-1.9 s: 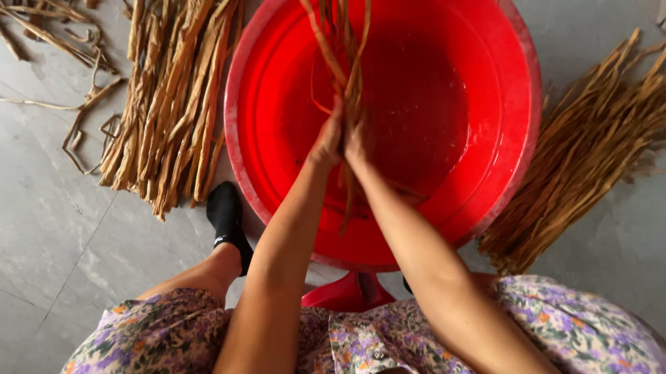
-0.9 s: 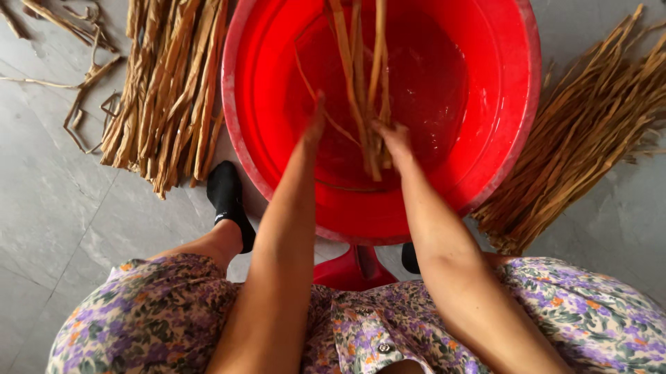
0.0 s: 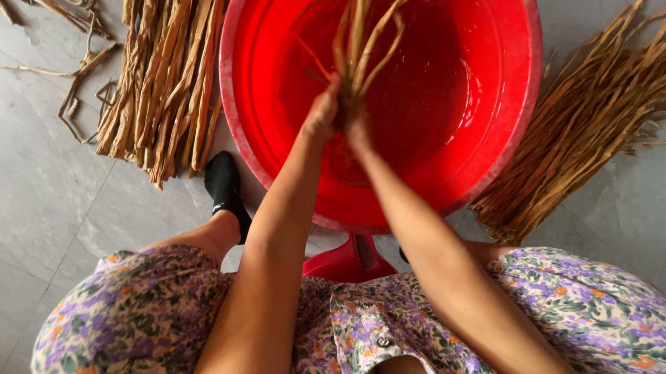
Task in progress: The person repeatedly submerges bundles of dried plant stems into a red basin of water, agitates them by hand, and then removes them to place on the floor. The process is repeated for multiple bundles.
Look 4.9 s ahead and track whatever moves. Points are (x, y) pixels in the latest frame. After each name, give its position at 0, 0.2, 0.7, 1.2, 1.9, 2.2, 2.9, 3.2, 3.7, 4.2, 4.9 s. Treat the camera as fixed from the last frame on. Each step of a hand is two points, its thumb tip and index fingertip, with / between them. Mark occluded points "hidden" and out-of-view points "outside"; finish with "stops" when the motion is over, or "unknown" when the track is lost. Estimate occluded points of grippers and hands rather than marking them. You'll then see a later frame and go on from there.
bundle of dried plant stems: (354, 73) (383, 81) (388, 81) (380, 80) (364, 83) (374, 74) (365, 76) (351, 66) (361, 70) (419, 117) outside
left hand: (334, 69)/(359, 83) (341, 73)/(344, 85) (324, 62)/(313, 73) (320, 48)/(329, 49) (351, 140)/(337, 145) (352, 102)/(359, 118) (361, 122)/(372, 131) (352, 106)/(350, 123) (381, 147)/(377, 150) (391, 176)/(385, 155) (322, 83)/(314, 76)
right hand: (342, 90)/(342, 86) (381, 109)/(383, 109) (372, 121)/(375, 124) (357, 140)/(359, 139) (338, 153)/(338, 153) (348, 122)/(345, 118) (351, 132)/(350, 134) (336, 132)/(334, 120) (344, 116)/(345, 108) (439, 44)/(424, 50) (344, 110)/(343, 103)

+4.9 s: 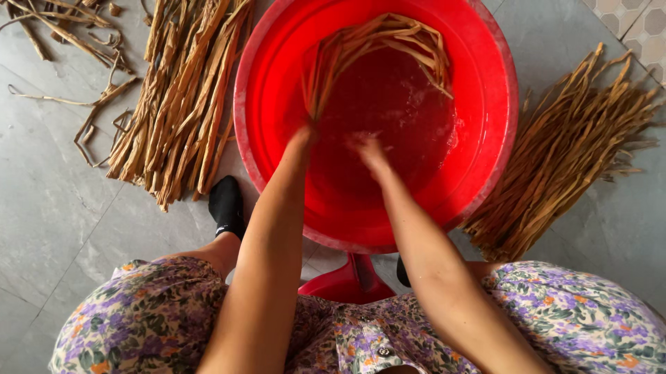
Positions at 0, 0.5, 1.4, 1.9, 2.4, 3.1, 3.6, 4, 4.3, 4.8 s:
bundle of dried plant stems: (349, 44) (350, 54) (393, 105) (397, 106) (395, 79) (395, 65) (445, 37) (477, 54) (480, 63) (551, 62)
left hand: (323, 115)/(315, 108) (358, 160)/(355, 156) (335, 144)/(330, 133) (336, 155)/(330, 156) (404, 144)/(394, 120) outside outside (251, 2)/outside (263, 14)/(268, 6) (256, 27)/(255, 9)
right hand: (343, 139)/(342, 133) (337, 142)/(353, 144) (358, 132)/(356, 129) (385, 129)/(387, 132) (364, 100)/(363, 100) (453, 124)/(463, 92) (554, 89)/(561, 64) (601, 98)/(608, 96) (613, 107)/(604, 107) (638, 116)/(647, 113)

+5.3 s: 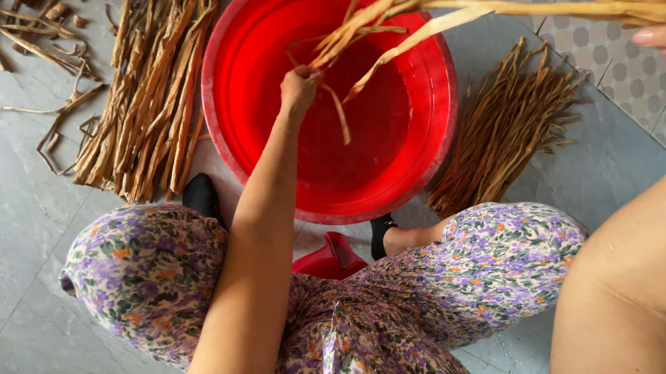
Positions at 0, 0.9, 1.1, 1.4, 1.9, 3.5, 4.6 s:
bundle of dried plant stems: (479, 8) (456, 13) (444, 6) (391, 5) (368, 27) (573, 167) hidden
single bent dried stem: hidden (333, 77) (332, 68) (328, 72) (375, 99) hidden hidden
left hand: (322, 70)/(324, 70) (308, 149)/(302, 150) (331, 78)/(323, 85) (344, 92)/(322, 44) (379, 107)/(379, 98) (339, 90)/(337, 91) (100, 80)/(94, 84)
right hand: (604, 44)/(603, 33) (510, 29)/(512, 29) (477, 24)/(483, 25) (444, 37)/(440, 23) (417, 59)/(416, 42) (572, 142)/(595, 140) (472, 54)/(465, 28)

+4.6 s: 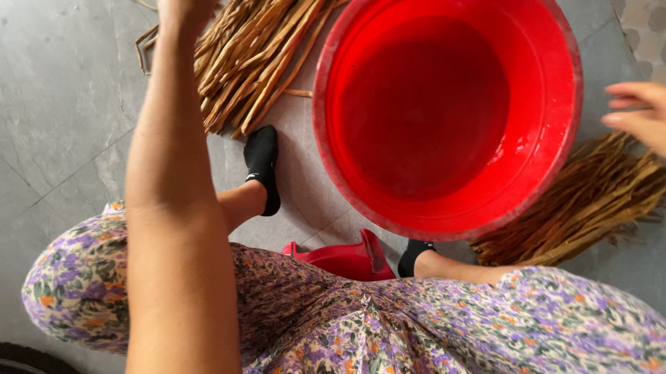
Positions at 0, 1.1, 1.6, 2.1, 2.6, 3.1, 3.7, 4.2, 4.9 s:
bundle of dried plant stems: hidden (263, 66) (260, 47) (282, 24) (424, 46) (431, 74) (418, 72) (411, 71) (448, 114)
left hand: outside (269, 91)/(265, 77) (263, 71)/(264, 71) (289, 29)/(292, 14) (426, 81)/(427, 49) (411, 125)/(398, 122) (417, 107)/(419, 118) (405, 94)/(413, 105) (416, 185)/(410, 168)
right hand: (599, 117)/(603, 87) (367, 149)/(366, 141) (377, 143)/(373, 134) (380, 128)/(376, 118) (410, 103)/(409, 88) (399, 127)/(393, 126) (399, 110)/(406, 108) (400, 110)/(403, 114) (418, 129)/(414, 135)

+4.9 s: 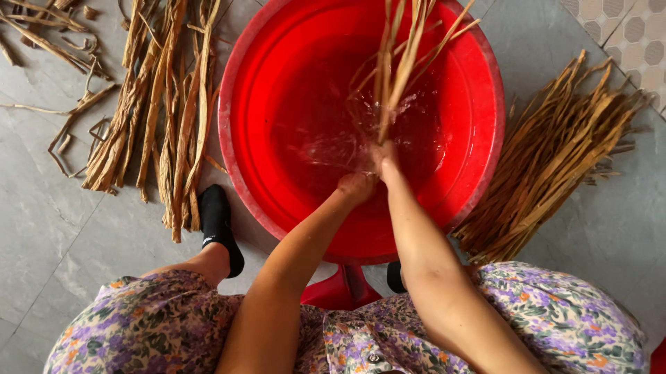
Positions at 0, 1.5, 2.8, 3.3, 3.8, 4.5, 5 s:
bundle of dried plant stems: (389, 109) (400, 94) (350, 115) (375, 138) (356, 176) (344, 181) (351, 186)
left hand: (381, 189)/(371, 172) (371, 133)/(366, 126) (347, 102)/(367, 116) (376, 150)/(367, 146) (377, 167)/(383, 137) (352, 112)/(362, 115) (366, 131)/(372, 130)
right hand: (364, 134)/(364, 139) (388, 96)/(377, 95) (347, 115)/(342, 137) (394, 98)/(388, 91) (361, 114)/(362, 112) (352, 107)/(340, 107) (391, 121)/(388, 123)

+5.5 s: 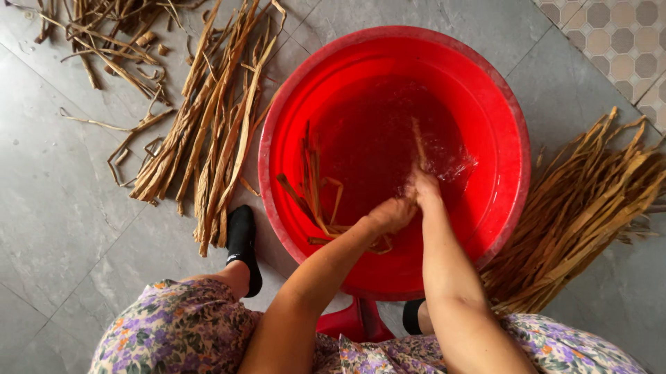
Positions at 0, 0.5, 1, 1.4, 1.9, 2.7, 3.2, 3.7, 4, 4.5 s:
bundle of dried plant stems: (364, 229) (358, 215) (355, 209) (357, 219) (392, 165) (366, 119) (378, 116) (381, 124) (375, 133) (379, 126)
left hand: (410, 215)/(409, 204) (391, 196)/(392, 198) (390, 175)/(393, 178) (413, 204)/(413, 198) (426, 73)/(427, 70) (379, 149)/(395, 159) (370, 140)/(384, 147) (375, 151)/(382, 151) (376, 151)/(392, 161) (365, 132)/(371, 139)
right hand: (411, 159)/(410, 170) (385, 152)/(383, 165) (451, 154)/(438, 157) (402, 150)/(401, 161) (412, 146)/(394, 130) (387, 135)/(403, 127) (389, 137)/(395, 136) (393, 151)/(381, 149) (388, 141)/(376, 158) (420, 149)/(425, 144)

